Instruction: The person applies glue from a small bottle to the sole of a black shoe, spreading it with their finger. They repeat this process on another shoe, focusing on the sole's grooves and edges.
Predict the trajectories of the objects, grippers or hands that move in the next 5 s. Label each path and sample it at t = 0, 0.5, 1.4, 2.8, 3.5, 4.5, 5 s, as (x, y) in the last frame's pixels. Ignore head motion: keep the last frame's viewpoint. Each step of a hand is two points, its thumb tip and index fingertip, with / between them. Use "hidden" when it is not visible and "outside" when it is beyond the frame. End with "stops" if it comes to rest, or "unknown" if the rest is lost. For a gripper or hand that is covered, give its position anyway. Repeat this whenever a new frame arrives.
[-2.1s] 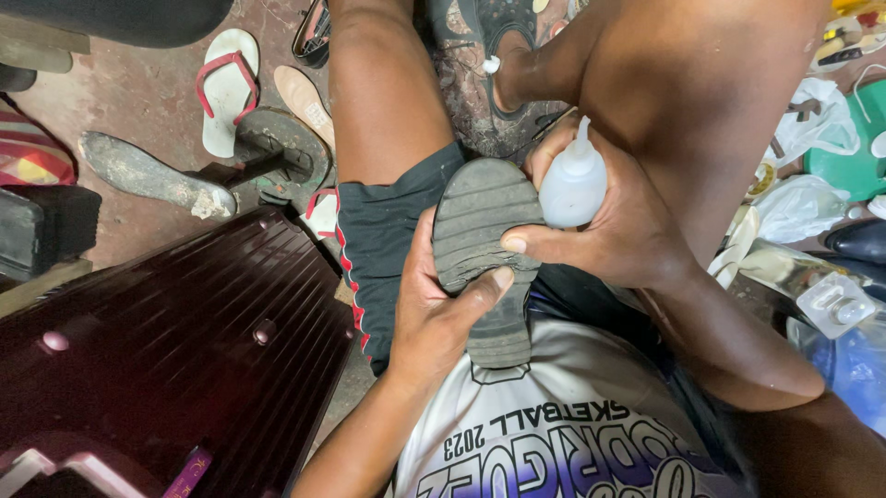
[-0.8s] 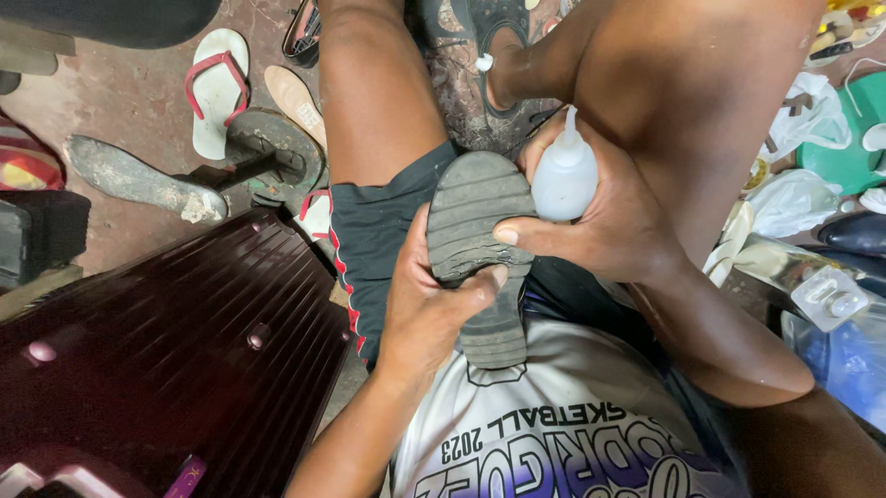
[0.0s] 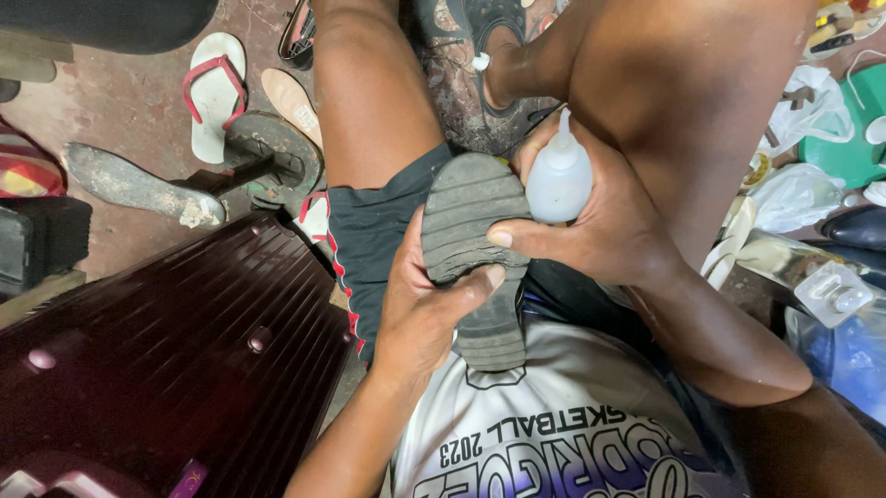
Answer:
black shoe with ridged sole: (479, 253) (477, 254) (473, 244) (436, 205) (436, 204) (443, 212) (492, 251)
small translucent glue bottle: (559, 177) (557, 178) (591, 139) (549, 208) (551, 209) (573, 150) (561, 128)
left hand: (496, 275)/(475, 202) (495, 259)/(474, 203) (478, 285)/(448, 199) (446, 250)/(391, 158) (444, 247)/(393, 154) (446, 250)/(408, 151) (499, 291)/(466, 187)
right hand: (496, 237)/(527, 178) (494, 240)/(526, 183) (548, 170)/(556, 136) (543, 230)/(565, 170) (546, 227)/(568, 175) (574, 171)/(577, 121) (527, 162)/(535, 112)

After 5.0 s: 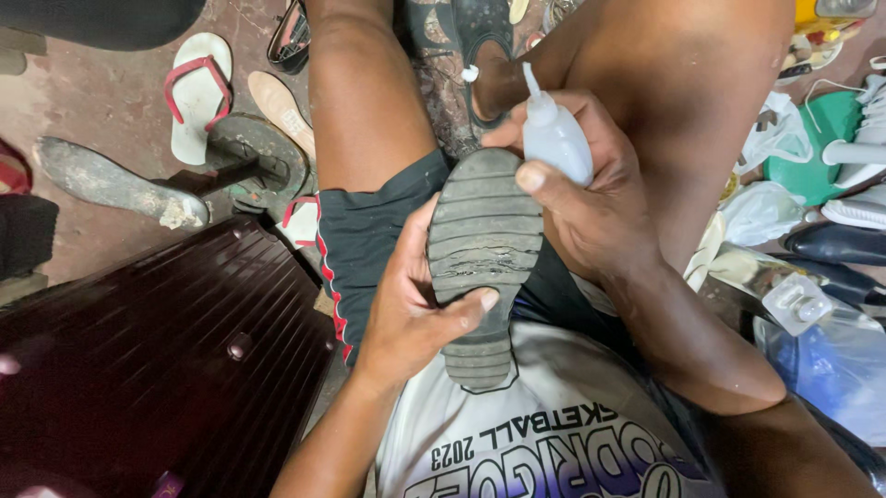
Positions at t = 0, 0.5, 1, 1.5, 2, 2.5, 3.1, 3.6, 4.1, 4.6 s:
small translucent glue bottle: (555, 138) (554, 173) (557, 168) (554, 170) (558, 174) (553, 175) (551, 169) (554, 167) (548, 170) (588, 171)
left hand: (491, 296)/(460, 193) (492, 301)/(458, 213) (496, 298)/(463, 213) (494, 294)/(462, 217) (492, 301)/(474, 213) (485, 313)/(467, 215) (486, 298)/(464, 218) (490, 296)/(470, 222) (485, 292)/(468, 221) (463, 295)/(447, 207)
right hand: (523, 170)/(530, 122) (499, 208)/(496, 171) (499, 203)/(500, 167) (498, 203)/(497, 166) (502, 206)/(504, 174) (499, 208)/(500, 174) (495, 202)/(498, 167) (498, 202)/(502, 167) (494, 199)/(496, 164) (565, 203)/(571, 153)

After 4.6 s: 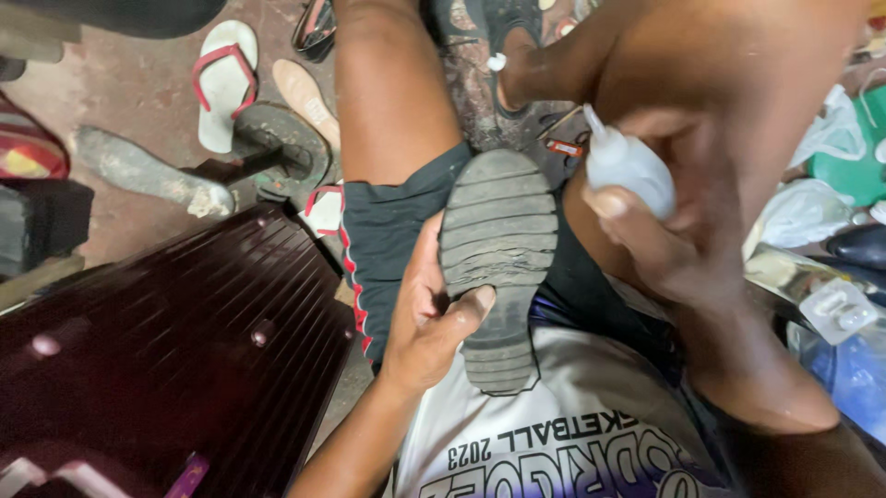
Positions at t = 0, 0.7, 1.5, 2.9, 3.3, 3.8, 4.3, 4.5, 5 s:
black shoe with ridged sole: (498, 259) (500, 259) (505, 258) (527, 258) (532, 273) stops
small translucent glue bottle: (627, 170) (577, 270) (589, 269) (625, 126) (616, 157) stops
left hand: (488, 295)/(473, 203) (479, 299)/(470, 198) (481, 297)/(475, 195) (506, 288)/(478, 190) (518, 294)/(484, 209) (517, 297)/(491, 213) (514, 293)/(491, 211) (514, 295)/(488, 211) (508, 304)/(489, 205)
right hand: (600, 204)/(609, 150) (566, 294)/(569, 239) (572, 294)/(573, 240) (604, 155)/(604, 104) (570, 173)/(599, 142) stops

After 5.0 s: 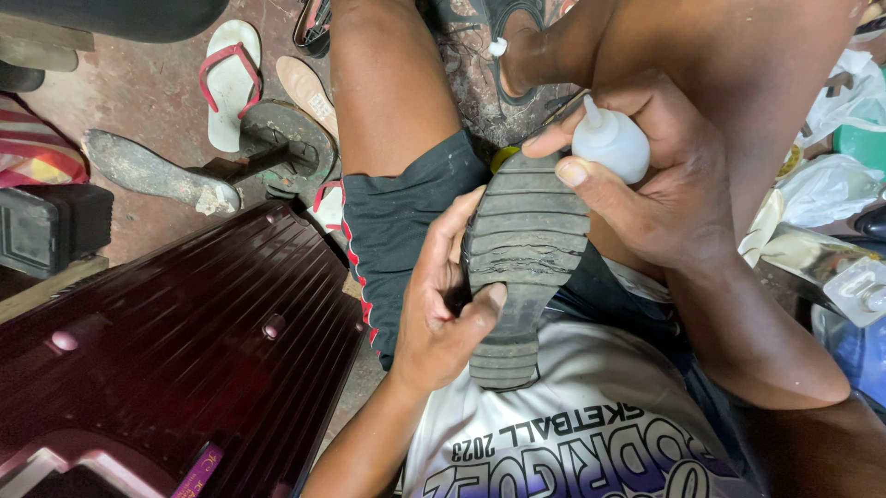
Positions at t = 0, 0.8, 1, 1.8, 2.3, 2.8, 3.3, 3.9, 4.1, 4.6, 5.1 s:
black shoe with ridged sole: (521, 259) (523, 254) (524, 245) (472, 166) (469, 159) (468, 162) (498, 185) (475, 183) (473, 184) (473, 187) (465, 182)
small translucent glue bottle: (609, 142) (612, 135) (635, 128) (566, 191) (560, 185) (567, 188) (608, 59) (640, 138) (639, 169) (601, 188) (600, 187)
left hand: (502, 291)/(481, 192) (501, 277)/(484, 191) (500, 273)/(480, 183) (460, 209)/(416, 116) (456, 200)/(410, 109) (456, 199)/(408, 111) (478, 215)/(457, 117) (445, 198)/(442, 103) (439, 188)/(445, 105) (435, 187)/(450, 115) (433, 190)/(432, 104)
right hand: (560, 161)/(585, 127) (562, 153)/(589, 120) (589, 158)/(614, 113) (552, 213)/(566, 157) (546, 205)/(558, 151) (549, 210)/(564, 151) (563, 121)/(604, 26) (631, 152)/(654, 102) (624, 186)/(653, 138) (582, 204)/(611, 150) (574, 202)/(609, 150)

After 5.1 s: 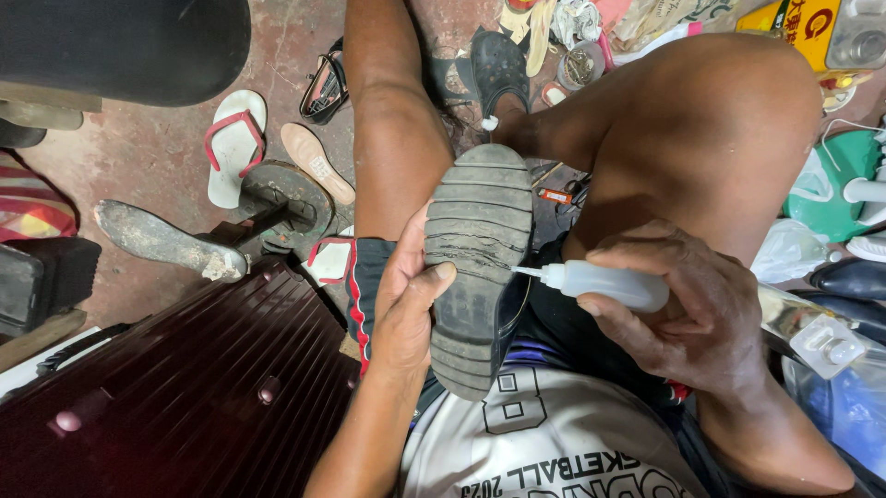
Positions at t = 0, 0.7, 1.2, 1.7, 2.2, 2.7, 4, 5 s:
black shoe with ridged sole: (478, 266) (480, 261) (524, 291) (524, 319) (520, 333) (517, 334) (521, 320) (495, 302)
small translucent glue bottle: (604, 284) (615, 283) (630, 204) (611, 237) (580, 268) (560, 277) (589, 246) (597, 315)
left hand: (449, 274)/(447, 195) (457, 279)/(448, 193) (494, 300)/(497, 220) (540, 349)/(518, 262) (529, 351)/(514, 285) (519, 348)/(510, 288) (511, 339)/(510, 278) (474, 316)/(497, 269)
right hand: (581, 294)/(611, 254) (603, 298)/(622, 254) (595, 233)/(614, 192) (547, 263)/(574, 238) (529, 276)/(563, 249) (518, 282)/(553, 261) (534, 258)/(569, 234) (583, 333)/(598, 289)

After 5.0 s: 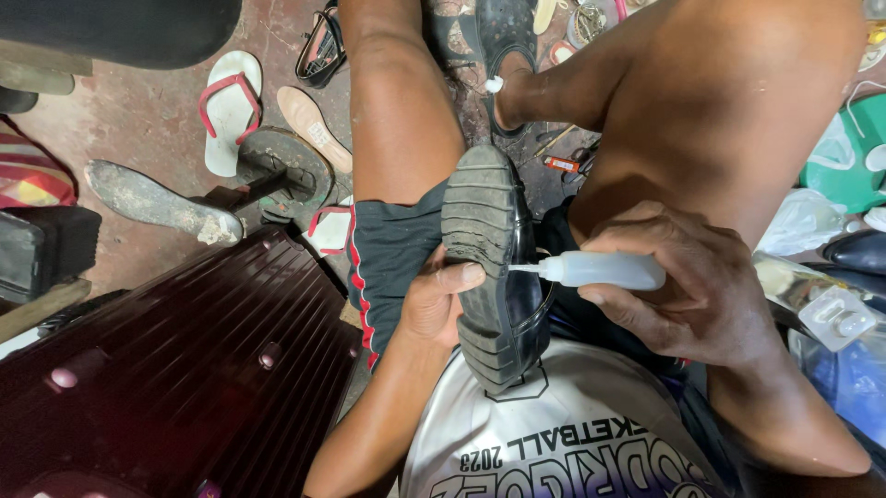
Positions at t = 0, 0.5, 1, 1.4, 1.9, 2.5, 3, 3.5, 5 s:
black shoe with ridged sole: (494, 263) (493, 261) (490, 257) (488, 256) (489, 253) (488, 251) (513, 264) (522, 273) (521, 257)
small translucent glue bottle: (599, 270) (593, 270) (597, 269) (595, 265) (599, 264) (630, 252) (599, 172) (599, 186) (581, 271)
left hand: (472, 277)/(497, 230) (475, 274)/(496, 226) (477, 271)/(488, 225) (481, 272)/(485, 224) (484, 270)/(486, 223) (488, 271)/(489, 217) (530, 298)/(517, 213) (543, 299)/(517, 215) (501, 293)/(486, 199)
right hand: (585, 288)/(602, 242) (575, 287)/(595, 241) (579, 282)/(597, 240) (576, 279)/(597, 236) (579, 274)/(597, 236) (619, 264)/(626, 230) (574, 206)/(591, 145) (547, 220)/(559, 184) (570, 287)/(576, 248)

